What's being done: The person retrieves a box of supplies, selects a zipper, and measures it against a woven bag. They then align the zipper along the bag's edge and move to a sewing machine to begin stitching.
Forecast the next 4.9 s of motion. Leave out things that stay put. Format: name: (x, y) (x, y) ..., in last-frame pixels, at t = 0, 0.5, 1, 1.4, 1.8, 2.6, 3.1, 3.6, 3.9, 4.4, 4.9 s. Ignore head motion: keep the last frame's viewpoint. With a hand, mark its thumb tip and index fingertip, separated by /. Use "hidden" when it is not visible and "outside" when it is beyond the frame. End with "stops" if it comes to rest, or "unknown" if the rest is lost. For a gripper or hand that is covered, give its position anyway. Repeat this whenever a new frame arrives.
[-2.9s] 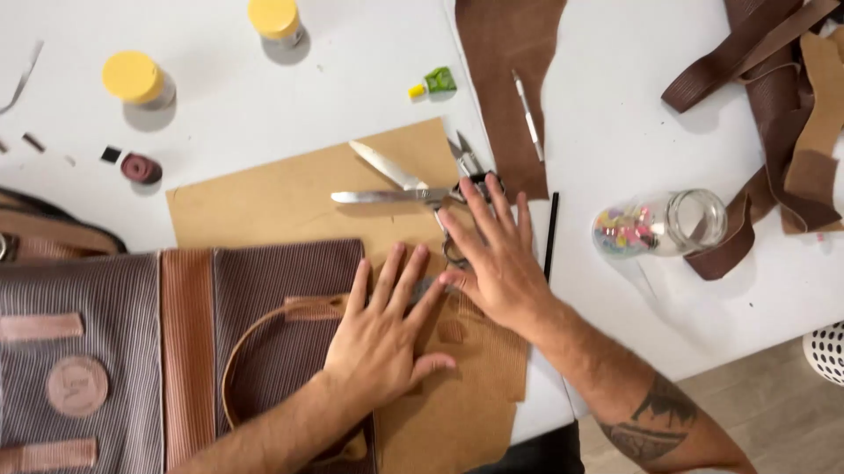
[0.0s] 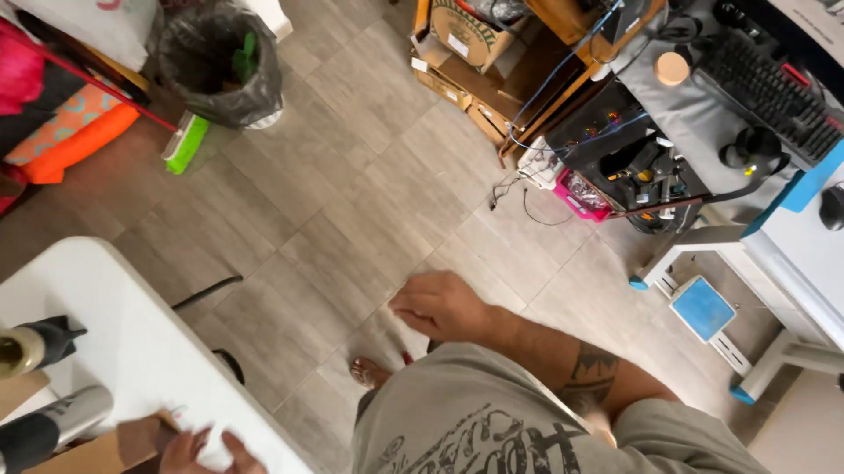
cardboard supply box: (471, 29) (471, 29) (471, 29) (471, 29) (501, 16) (466, 49) (464, 43) (469, 44) (462, 58) (390, 142) (364, 273)
left hand: (248, 395)/(211, 394) (423, 184)/(423, 180) (436, 29)/(438, 26) (422, 29)/(423, 25) (423, 76)/(423, 71) (408, 44)/(414, 38) (413, 52)/(414, 31) (419, 56)/(419, 39) (403, 90)/(400, 71) (377, 190)/(370, 191) (431, 346)/(420, 350)
right hand: (393, 311)/(387, 305) (510, 115)/(508, 116) outside/(462, 3) (451, 10)/(451, 13) (470, 19)/(464, 21) (455, 97)/(447, 99) (490, 65)/(492, 68) (498, 71)/(501, 69) (495, 89)/(499, 88) (449, 122)/(458, 121) (376, 183)/(388, 183)

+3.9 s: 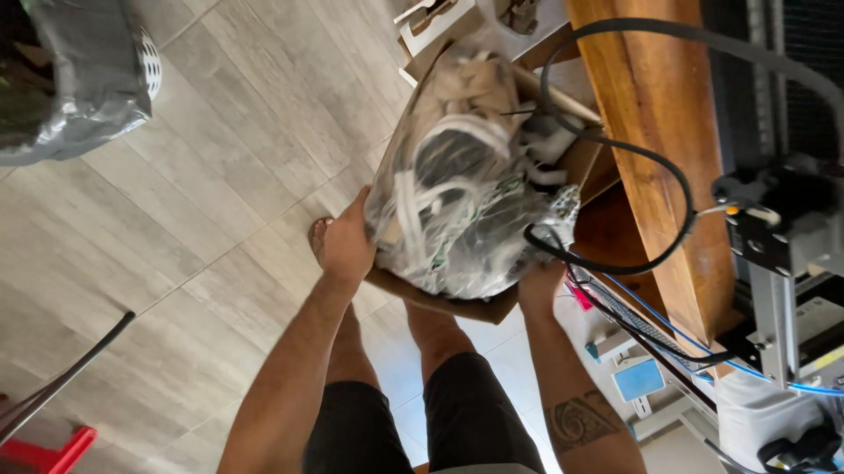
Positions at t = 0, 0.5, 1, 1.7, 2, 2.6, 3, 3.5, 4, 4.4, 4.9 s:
cardboard supply box: (481, 184) (331, 371) outside outside outside outside outside outside stops
clear plastic bag of beige and white zippers: (462, 184) (462, 184) (462, 184) (462, 184) (462, 184) (462, 184) (462, 184) outside outside outside outside
left hand: (364, 232)/(365, 188) outside outside outside outside outside outside outside outside outside outside
right hand: (518, 260)/(524, 269) (426, 359)/(438, 377) outside outside outside outside outside outside outside outside outside

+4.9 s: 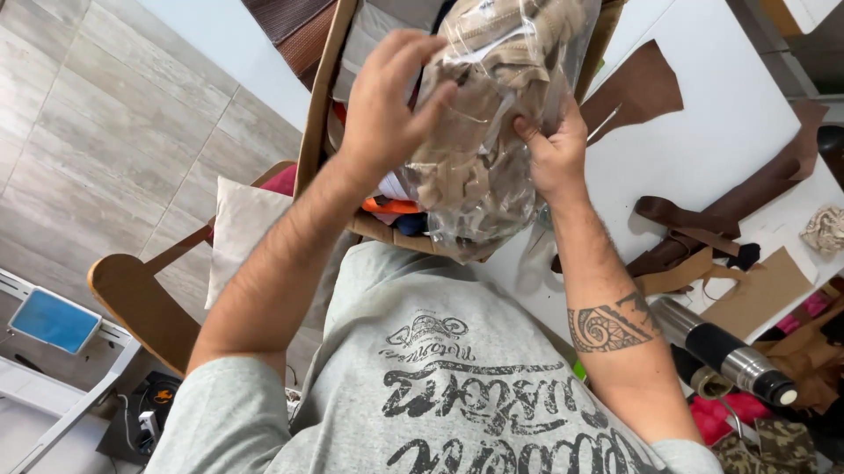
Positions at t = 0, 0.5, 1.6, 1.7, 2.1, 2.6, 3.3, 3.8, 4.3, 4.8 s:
clear plastic bag of beige and white zippers: (498, 118) (453, 147) (428, 192) (431, 193) (412, 179) stops
tangle of colored zippers: (385, 198) (385, 198) (413, 50) (414, 55) (418, 71) (383, 69) (390, 119) (410, 133) stops
left hand: (459, 85)/(449, 46) (485, 97)/(499, 36) (459, 269)/(478, 226) (458, 271)/(483, 224) (487, 55)/(496, 8) (459, 113)/(454, 118) (456, 162)/(448, 125) (447, 56)/(429, 61) (421, 110)/(424, 101) (419, 113)/(416, 114)
right hand: (516, 116)/(545, 74) (472, 207)/(468, 162) (446, 132)/(450, 131) (453, 142)/(458, 144) (441, 168)/(441, 166) (455, 98)/(436, 96) (420, 107)/(412, 96) (435, 121)/(413, 122) (437, 102)/(420, 106) (401, 57)/(395, 43)

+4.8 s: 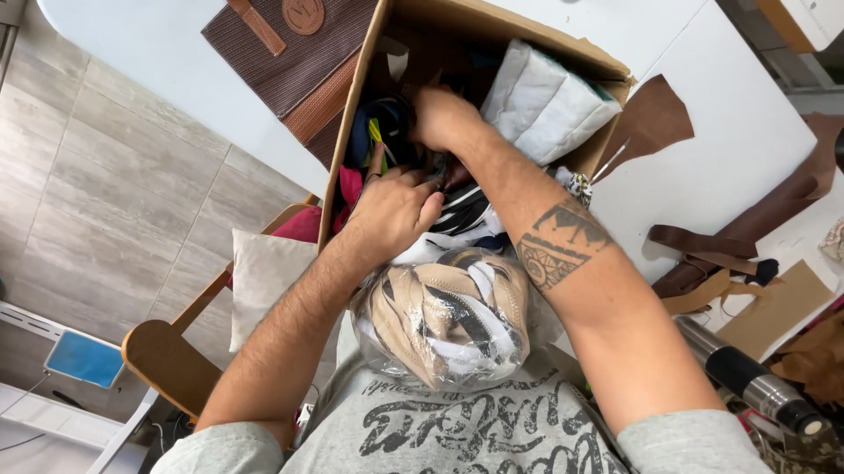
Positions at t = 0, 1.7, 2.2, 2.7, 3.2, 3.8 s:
cardboard supply box: (468, 138) (468, 138) (468, 138) (468, 138) (468, 138) (467, 174)
clear plastic bag of beige and white zippers: (442, 323) (442, 323) (442, 323) (468, 228) (431, 151) (430, 118)
tangle of colored zippers: (429, 204) (447, 181) (451, 179) (482, 276) stops
left hand: (441, 198)/(436, 190) (446, 180)/(450, 163) (433, 179)/(439, 157) (556, 394)/(576, 366) (502, 236)/(546, 184) (512, 120)/(557, 98)

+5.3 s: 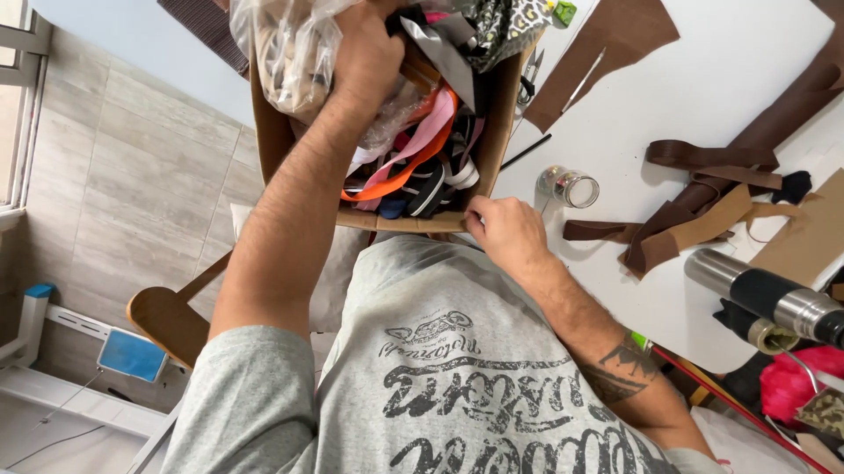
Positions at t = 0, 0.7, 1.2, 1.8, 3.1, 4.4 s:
clear plastic bag of beige and white zippers: (316, 53) (316, 58) (328, 55) (363, 46) stops
brown zipper with metal teeth: (419, 68) (425, 78) (486, 113) (467, 141) (435, 152) (463, 153)
left hand: (391, 41)/(395, 12) (393, 46)/(416, 15) (402, 57)/(433, 32) (448, 128)/(465, 88) (293, 162)/(298, 128) (319, 156)/(331, 132)
right hand: (473, 214)/(475, 218) (439, 172)/(435, 164) (614, 196)/(615, 197) (474, 158)/(495, 129) (591, 190)/(597, 169) (631, 163)/(641, 155)

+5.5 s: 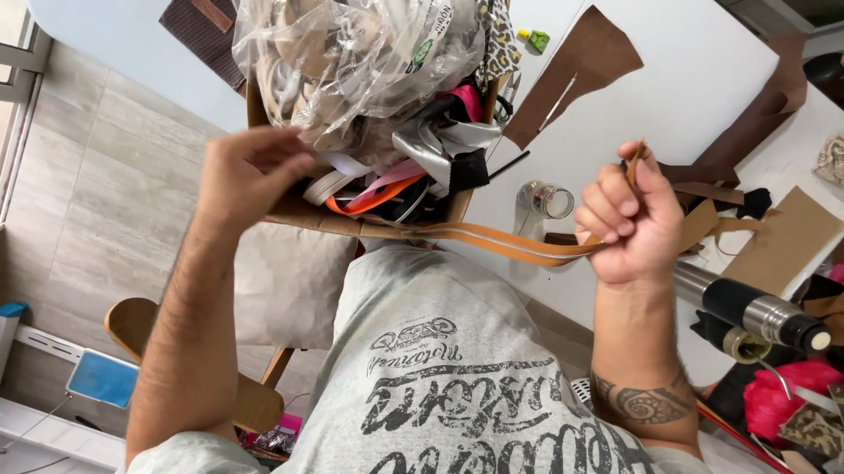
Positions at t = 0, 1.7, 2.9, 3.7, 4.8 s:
cardboard supply box: (376, 105) (662, 62) (699, 108) stops
brown zipper with metal teeth: (527, 248) (665, 176) (713, 345) (427, 143) (405, 148)
right hand: (639, 165)/(627, 157) (812, 123)/(803, 120) outside/(803, 319) (481, 110)/(483, 116) (476, 216)/(475, 212)

